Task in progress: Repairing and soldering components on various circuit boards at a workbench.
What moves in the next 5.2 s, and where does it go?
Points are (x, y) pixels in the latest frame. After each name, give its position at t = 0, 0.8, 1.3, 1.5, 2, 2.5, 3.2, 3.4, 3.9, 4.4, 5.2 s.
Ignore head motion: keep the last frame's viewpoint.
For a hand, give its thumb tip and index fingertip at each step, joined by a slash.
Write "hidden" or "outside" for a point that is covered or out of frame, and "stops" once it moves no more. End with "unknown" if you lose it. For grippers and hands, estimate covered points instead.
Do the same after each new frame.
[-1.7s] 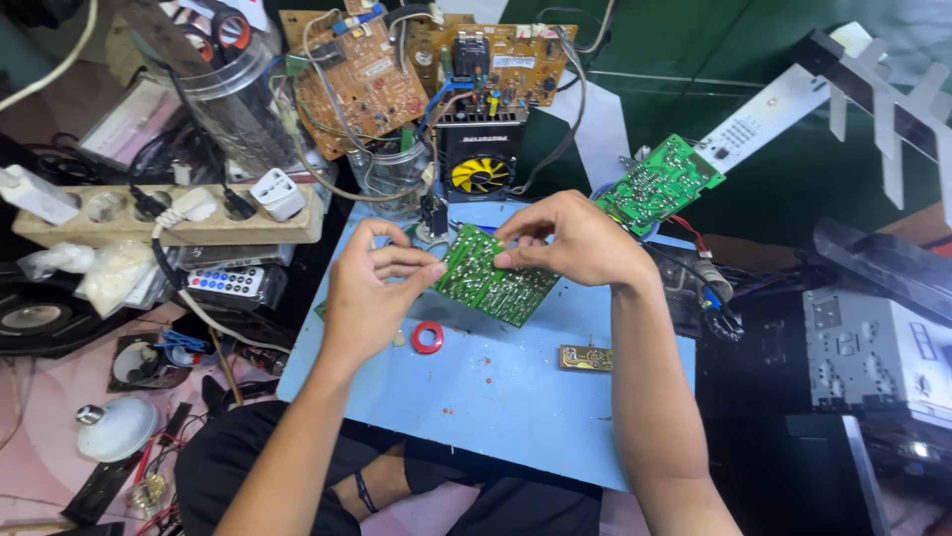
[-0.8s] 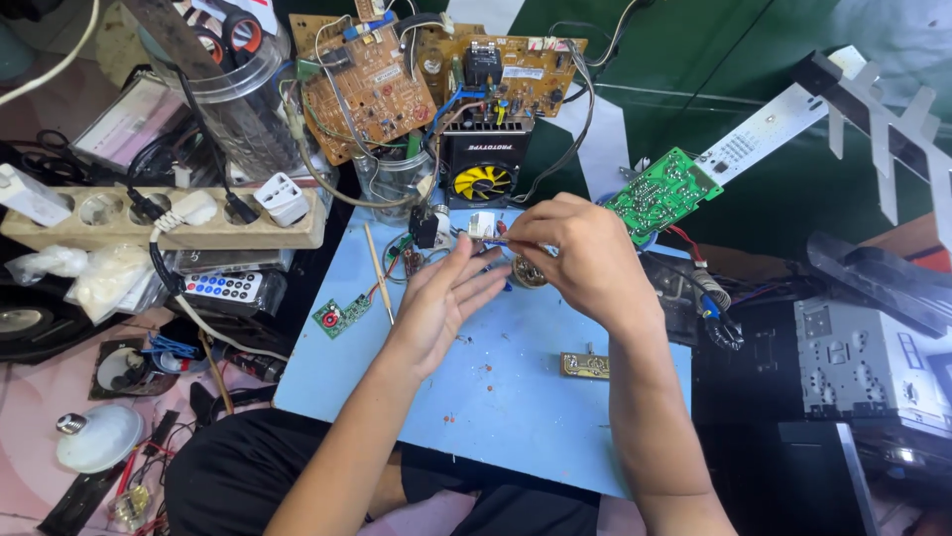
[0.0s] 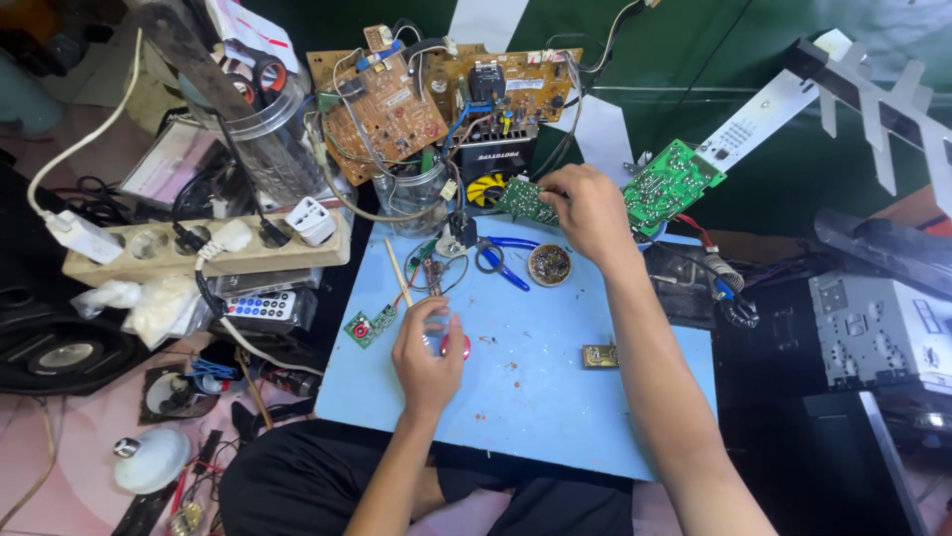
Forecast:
green and yellow circuit board: (531, 201) (509, 265) (526, 243) (526, 237) (537, 194) (544, 210) (547, 216) (545, 218) (538, 214) (534, 209) (536, 206)
left hand: (453, 316)/(444, 305) (454, 254)/(510, 281) (514, 274)/(503, 224) (529, 283)/(504, 234) (460, 302)/(458, 275) (456, 305)/(445, 278) (450, 309)/(431, 286) (447, 309)/(429, 286) (442, 305)/(427, 284) (434, 301)/(418, 282) (426, 295)/(410, 283)
right hand: (543, 194)/(542, 191) (553, 238)/(549, 226) (578, 212)/(568, 184) (564, 236)/(560, 201) (567, 179)/(556, 179) (569, 191)/(561, 194) (568, 202)/(566, 199) (565, 206)/(559, 195) (565, 201)/(558, 199) (558, 205)/(553, 194) (541, 210)/(538, 199)

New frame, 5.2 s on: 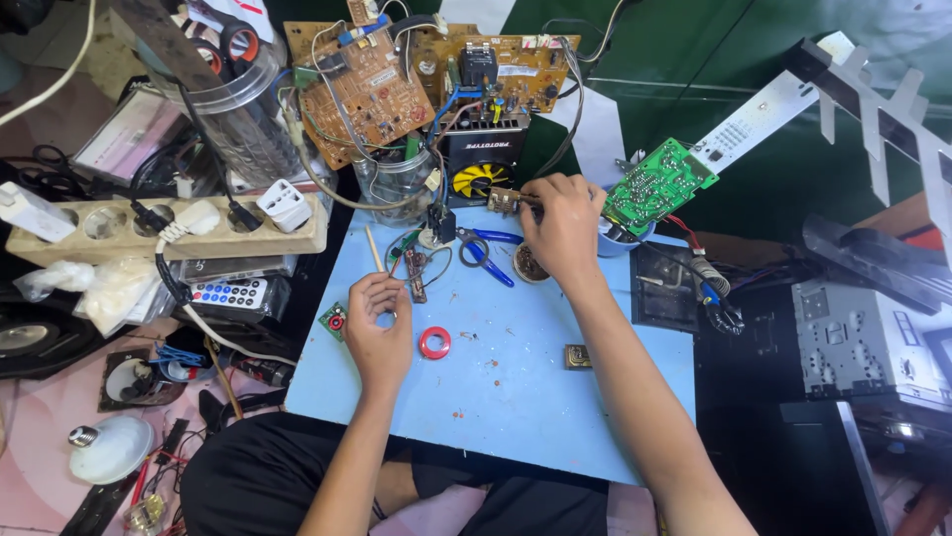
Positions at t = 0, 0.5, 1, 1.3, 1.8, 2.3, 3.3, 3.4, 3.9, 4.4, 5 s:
thin black ring: (473, 252) (473, 252) (473, 253) (475, 249) (496, 227) (491, 226) (480, 223) (480, 229) (493, 245) (505, 259) (501, 258)
white LED bulb base: (431, 238) (431, 238) (431, 238) (431, 238) (431, 238) (431, 238) (439, 245) (445, 247) (475, 251) (491, 266) (487, 263)
left hand: (403, 290)/(387, 277) (405, 292)/(393, 277) (403, 293)/(391, 280) (403, 293)/(391, 278) (404, 293)/(392, 281) (400, 292)/(391, 278) (449, 255)/(424, 221) (457, 258)/(426, 221) (498, 271)/(433, 218) (514, 284)/(447, 201) (514, 288)/(449, 199)
right hand: (528, 206)/(524, 195) (544, 195)/(543, 184) (472, 270)/(472, 238) (472, 262)/(473, 238) (505, 221)/(498, 227) (531, 193)/(535, 191) (479, 241)/(483, 210) (478, 246)/(477, 214) (496, 262)/(489, 226) (509, 280)/(501, 246) (508, 273)/(504, 230)

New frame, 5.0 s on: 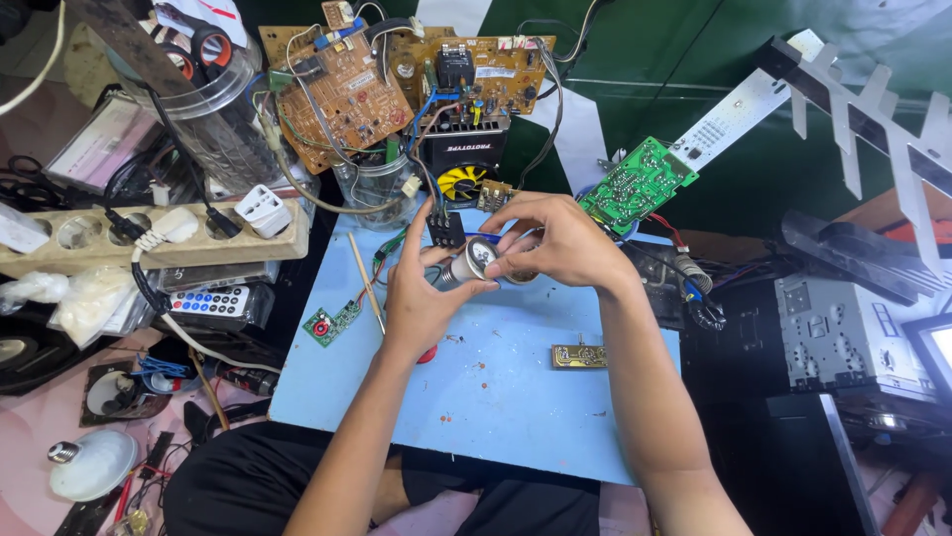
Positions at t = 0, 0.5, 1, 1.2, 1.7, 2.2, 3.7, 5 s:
thin black ring: (483, 258) (486, 261) (483, 258) (486, 262) (474, 253) (462, 258) (462, 269) (456, 264)
white LED bulb base: (470, 264) (473, 265) (480, 258) (482, 262) (465, 260) (457, 281) (442, 280) (445, 266)
left hand: (496, 288)/(430, 200) (497, 290)/(433, 198) (496, 288)/(434, 199) (493, 291)/(439, 201) (485, 280)/(426, 196) (468, 277)/(419, 202) (466, 303)/(425, 235) (432, 276)/(432, 254)
right hand: (489, 272)/(485, 230) (490, 274)/(489, 243) (477, 266)/(489, 231) (472, 274)/(489, 237) (470, 271)/(476, 227) (473, 265)/(461, 246) (457, 282)/(460, 257) (454, 281)/(456, 233)

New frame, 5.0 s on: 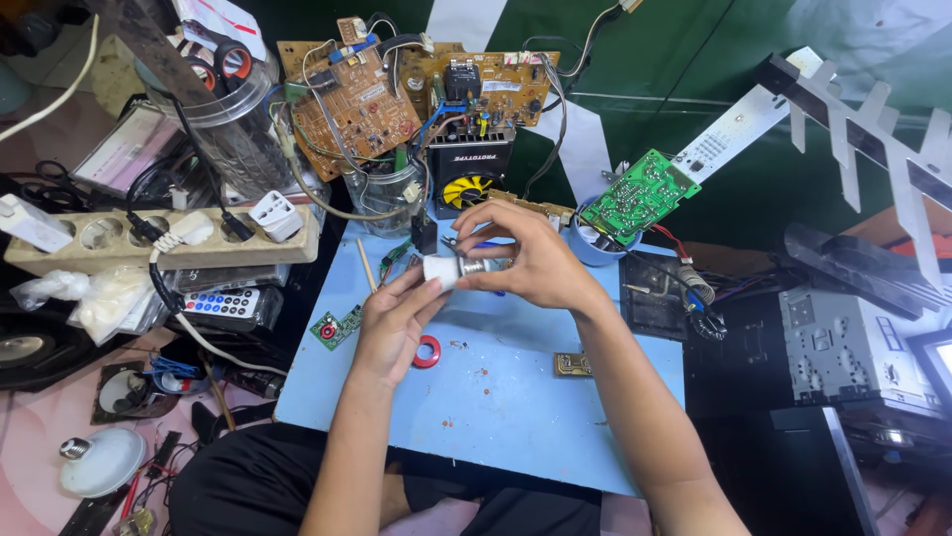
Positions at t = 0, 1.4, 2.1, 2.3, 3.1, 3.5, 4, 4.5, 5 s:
thin black ring: (460, 270) (443, 264) (473, 274) (473, 272) (478, 241) hidden hidden hidden hidden
white LED bulb base: (449, 271) (440, 268) (474, 274) (471, 272) (460, 246) (534, 233) (604, 208) (625, 194) (614, 210)
left hand: (437, 281)/(437, 260) (408, 268)/(447, 267) (448, 270)/(473, 282) (453, 263)/(470, 273) (479, 265)/(450, 218) (551, 260)/(534, 193) (597, 234)/(583, 152) (525, 292)/(520, 244) (376, 297)/(372, 287)
right hand: (457, 286)/(460, 239) (451, 284)/(452, 228) (482, 294)/(466, 257) (478, 291)/(465, 254) (517, 244)/(510, 193) (561, 238)/(562, 193) (581, 226)/(595, 182) (608, 218)/(626, 172) (602, 234)/(616, 193)

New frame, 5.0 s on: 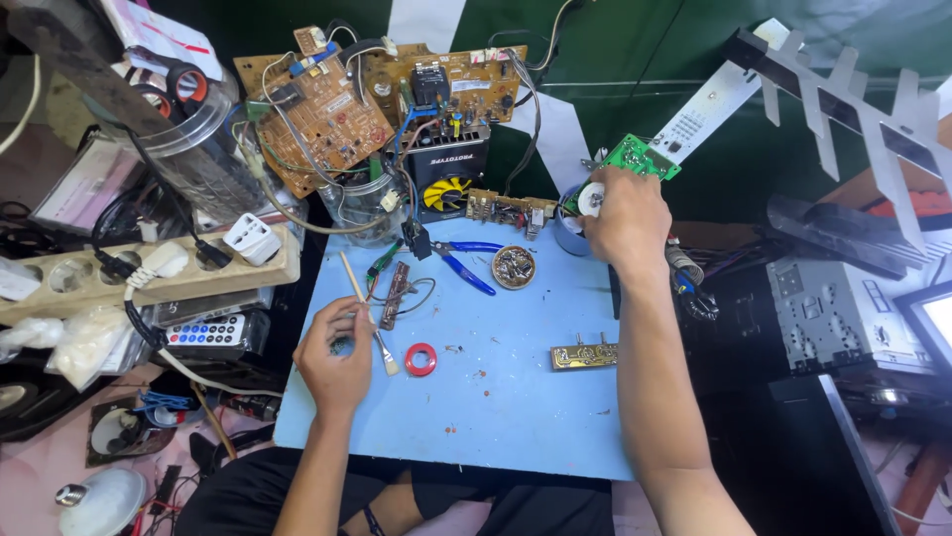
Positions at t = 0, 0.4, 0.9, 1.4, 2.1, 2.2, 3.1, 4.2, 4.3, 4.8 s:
narrow circuit board with wires: (394, 295) (394, 295) (386, 299) (393, 306) (397, 314) (396, 308) (391, 313) (395, 293) (397, 293) (408, 305)
left hand: (362, 312)/(356, 302) (357, 317)/(349, 304) (385, 317)/(360, 299) (390, 320)/(377, 308) (391, 326)/(383, 313) (387, 323)/(369, 300) (392, 325)/(356, 287) (314, 312)/(328, 303) (317, 311)/(328, 302) (337, 321)/(355, 301)
right hand: (584, 225)/(594, 182) (576, 232)/(595, 177) (517, 242)/(533, 231) (432, 300)/(426, 288) (431, 305)/(424, 298) (432, 285)/(426, 284) (391, 278)/(403, 270) (414, 267)/(421, 229) (418, 269)/(423, 228) (427, 276)/(421, 217)

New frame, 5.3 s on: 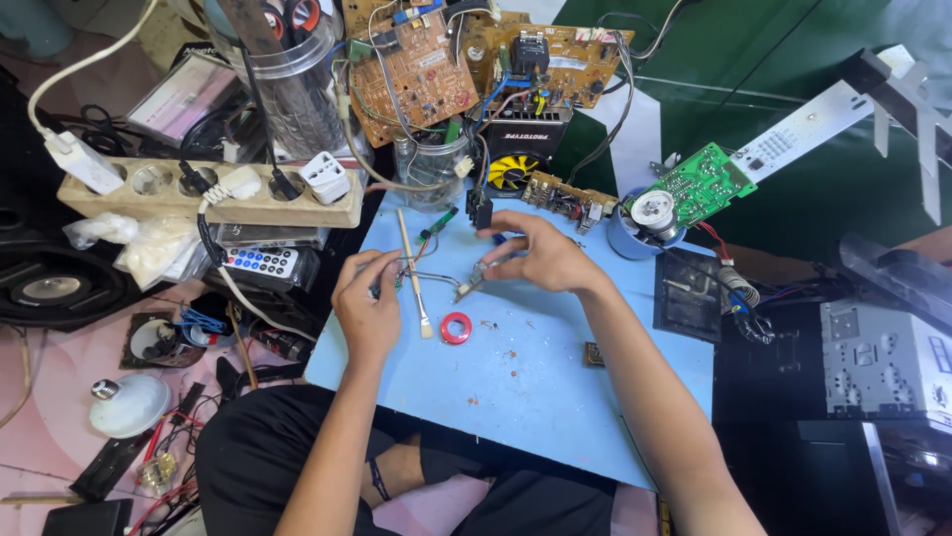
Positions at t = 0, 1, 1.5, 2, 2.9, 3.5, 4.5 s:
narrow circuit board with wires: (472, 280) (473, 259) (477, 237) (473, 274) (510, 265) (489, 270) (484, 256)
left hand: (389, 265)/(397, 252) (447, 271)/(440, 258) (439, 267)/(430, 252) (450, 251)/(442, 238) (467, 249)/(463, 239) (465, 256)/(468, 249) (455, 251)/(454, 245)
right hand: (488, 278)/(475, 230) (498, 270)/(482, 245) (490, 248)/(477, 228) (486, 284)/(463, 263) (521, 253)/(509, 248) (507, 265)/(505, 245) (509, 246)/(506, 227)

